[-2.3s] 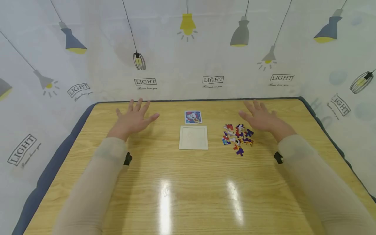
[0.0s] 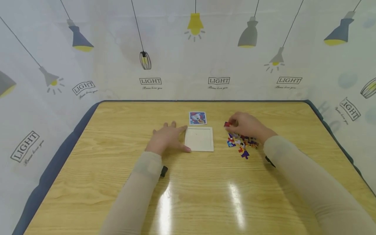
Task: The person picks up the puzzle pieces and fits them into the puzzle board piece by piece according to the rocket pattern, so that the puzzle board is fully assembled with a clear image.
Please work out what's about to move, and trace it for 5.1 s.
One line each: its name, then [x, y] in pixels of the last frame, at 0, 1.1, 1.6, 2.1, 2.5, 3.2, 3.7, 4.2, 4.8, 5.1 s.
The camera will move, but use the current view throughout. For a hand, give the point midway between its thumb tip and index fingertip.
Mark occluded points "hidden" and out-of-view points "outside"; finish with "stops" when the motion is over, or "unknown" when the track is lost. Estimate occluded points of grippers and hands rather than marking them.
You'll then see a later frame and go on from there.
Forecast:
red corner puzzle piece: [227, 125] [222, 122] [200, 123] [192, 131] stops
right hand: [226, 127] [221, 124] [200, 127] [193, 135] [191, 135] [189, 132] [221, 103] [244, 112] [243, 125] [241, 126]

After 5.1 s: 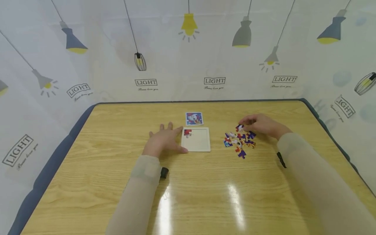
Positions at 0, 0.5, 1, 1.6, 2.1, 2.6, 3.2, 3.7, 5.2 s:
red, white and purple puzzle piece: [240, 128] [239, 127] [239, 128] [239, 127] [224, 115] [196, 130] stops
right hand: [238, 126] [237, 127] [238, 126] [238, 126] [223, 116] [199, 129] [196, 132] [196, 132] [238, 117]

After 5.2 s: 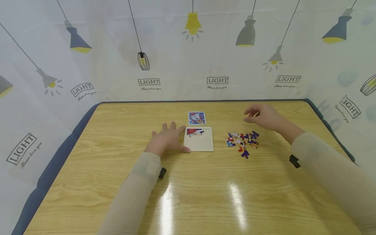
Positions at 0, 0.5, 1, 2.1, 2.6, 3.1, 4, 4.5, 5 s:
purple corner puzzle piece: [255, 134] [255, 134] [255, 134] [255, 132] [255, 133] [255, 132] [244, 123] [223, 120] [209, 126]
right hand: [241, 117] [251, 127] [253, 133] [251, 134] [251, 134] [251, 134] [239, 125] [220, 122] [207, 128]

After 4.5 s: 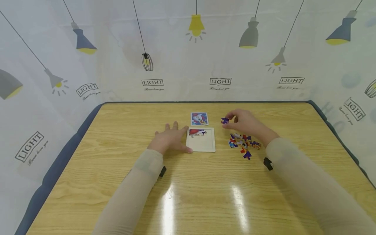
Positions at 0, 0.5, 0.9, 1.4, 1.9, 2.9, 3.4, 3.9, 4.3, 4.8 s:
purple corner puzzle piece: [225, 121] [212, 127] [210, 130] stops
right hand: [223, 123] [210, 128] [208, 132] [208, 133] [207, 133] [207, 131] [217, 122] [229, 124] [233, 132] [232, 129]

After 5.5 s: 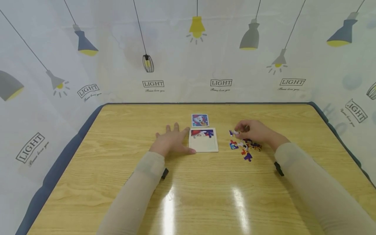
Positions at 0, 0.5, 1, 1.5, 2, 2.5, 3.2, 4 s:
white and blue edge puzzle piece: [234, 133] [234, 133] [233, 131] [213, 135] [198, 136] [196, 138] stops
right hand: [233, 133] [233, 133] [232, 131] [213, 134] [199, 136] [196, 138] stops

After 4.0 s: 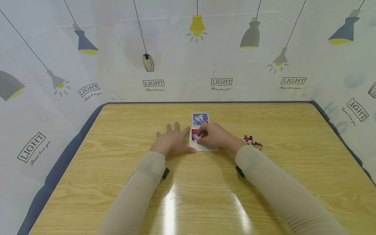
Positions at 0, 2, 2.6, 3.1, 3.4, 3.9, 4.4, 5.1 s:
white puzzle piece with rocket window: [245, 146] [245, 146] [245, 145] [241, 143] [240, 142] [240, 140] [239, 140] [234, 139]
right hand: [197, 138] [241, 135] [242, 141] [238, 142] [236, 141] [235, 139] [236, 139] [231, 140]

